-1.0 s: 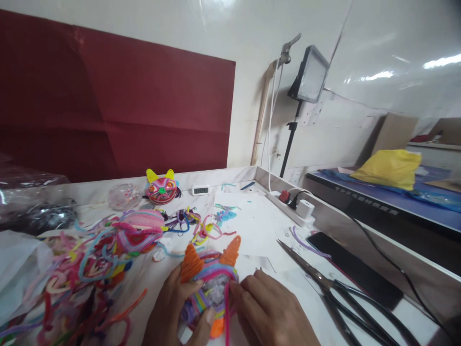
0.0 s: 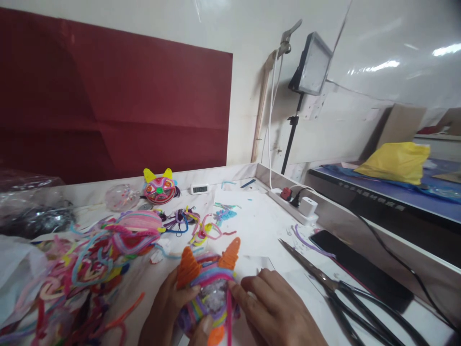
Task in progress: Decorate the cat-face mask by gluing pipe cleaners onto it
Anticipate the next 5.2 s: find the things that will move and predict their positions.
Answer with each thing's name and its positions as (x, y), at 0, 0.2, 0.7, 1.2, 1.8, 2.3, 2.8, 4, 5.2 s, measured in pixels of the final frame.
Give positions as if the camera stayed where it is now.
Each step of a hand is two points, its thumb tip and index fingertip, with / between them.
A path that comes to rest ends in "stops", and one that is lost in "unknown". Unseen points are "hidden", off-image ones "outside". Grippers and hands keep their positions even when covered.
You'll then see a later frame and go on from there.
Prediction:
cat-face mask with orange ears: (207, 298) (209, 300) (208, 300) (208, 300) (206, 299) (206, 298) (205, 295) (211, 287) (207, 290)
hot pink pipe cleaner: (228, 299) (235, 302) (236, 301) (235, 302) (235, 306) (235, 296) (228, 293) (215, 279) (204, 268)
left hand: (195, 310)/(196, 294) (194, 309)/(196, 295) (196, 314)/(196, 297) (197, 312)/(197, 294) (196, 311)/(198, 291) (194, 307)/(188, 284) (188, 298)/(176, 258) (215, 290)/(219, 284) (204, 277)/(204, 291)
right hand: (240, 296)/(230, 290) (244, 303)/(234, 302) (240, 315)/(231, 310) (246, 322)/(231, 309) (240, 317)/(228, 310) (258, 279)/(244, 272) (238, 283)/(229, 274) (230, 274)/(222, 280) (215, 274)/(221, 276)

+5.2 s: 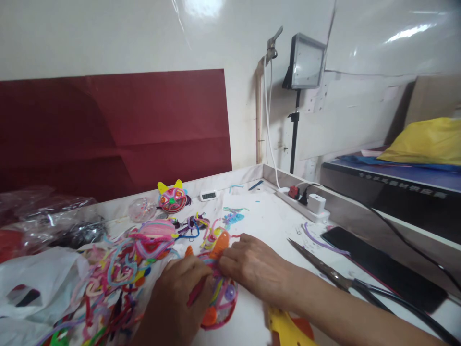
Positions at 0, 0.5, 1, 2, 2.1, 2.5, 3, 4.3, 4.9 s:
cat-face mask with orange ears: (214, 286) (214, 287) (214, 287) (214, 288) (214, 288) (214, 288) (210, 290) (207, 291) (206, 292)
left hand: (210, 274)/(211, 286) (212, 277)/(215, 288) (214, 281)/(218, 294) (213, 288)/(217, 292) (210, 289)/(218, 292) (211, 288)/(213, 297) (206, 293)/(215, 303) (203, 293)/(212, 305) (204, 290)/(206, 299)
right hand: (222, 272)/(228, 274) (221, 273)/(228, 275) (223, 274)/(230, 276) (223, 276)/(231, 279) (223, 277)/(231, 280) (225, 275)/(232, 280) (221, 298)/(214, 296) (221, 298)/(218, 299) (221, 298)/(214, 297)

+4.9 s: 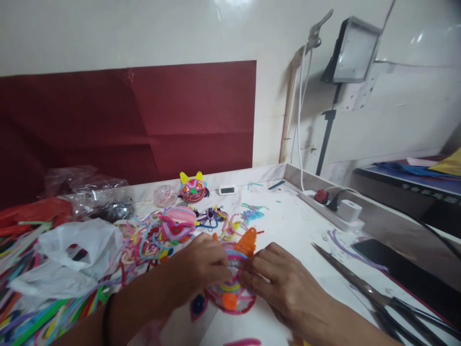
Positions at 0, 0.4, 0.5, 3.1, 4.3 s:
left hand: (230, 273)/(230, 283) (231, 276)/(229, 282) (230, 272)/(229, 280) (208, 294)/(221, 282) (208, 291)/(229, 280)

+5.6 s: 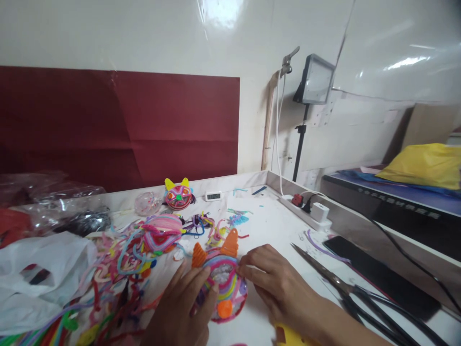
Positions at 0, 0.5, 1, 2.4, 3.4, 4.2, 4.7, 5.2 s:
hot pink pipe cleaner: (221, 263) (222, 264) (221, 264) (222, 263) (220, 261) (220, 260) (225, 255) (225, 255)
left hand: (195, 303)/(218, 292) (194, 304)/(215, 292) (200, 305)/(215, 284) (201, 290)/(218, 280) (195, 273)/(211, 259) (203, 269)/(214, 253) (199, 257)/(209, 239) (216, 254)/(227, 261)
right hand: (252, 277)/(233, 279) (244, 299)/(224, 289) (246, 299)/(228, 294) (238, 282)/(230, 285) (236, 273)/(227, 279) (237, 272)/(228, 273) (234, 259)/(227, 262) (236, 258)/(228, 266)

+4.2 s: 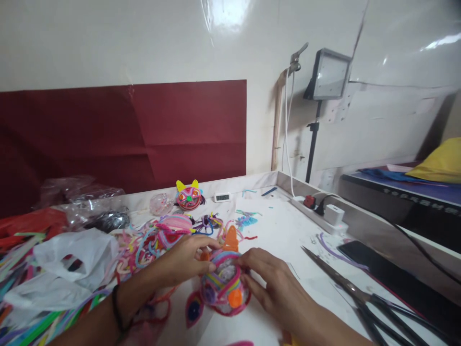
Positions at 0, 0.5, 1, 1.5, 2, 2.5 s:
cat-face mask with orange ears: (225, 279) (226, 280) (225, 281) (228, 286) (224, 290) (223, 283)
left hand: (211, 266)/(222, 252) (207, 255)/(217, 238) (224, 252)/(234, 260) (217, 260)/(235, 266) (209, 281)/(225, 265) (205, 279)/(224, 263)
right hand: (243, 271)/(234, 272) (240, 258)/(233, 261) (242, 258)/(234, 264) (253, 288)/(238, 272) (242, 285)/(229, 274) (239, 279)/(230, 273)

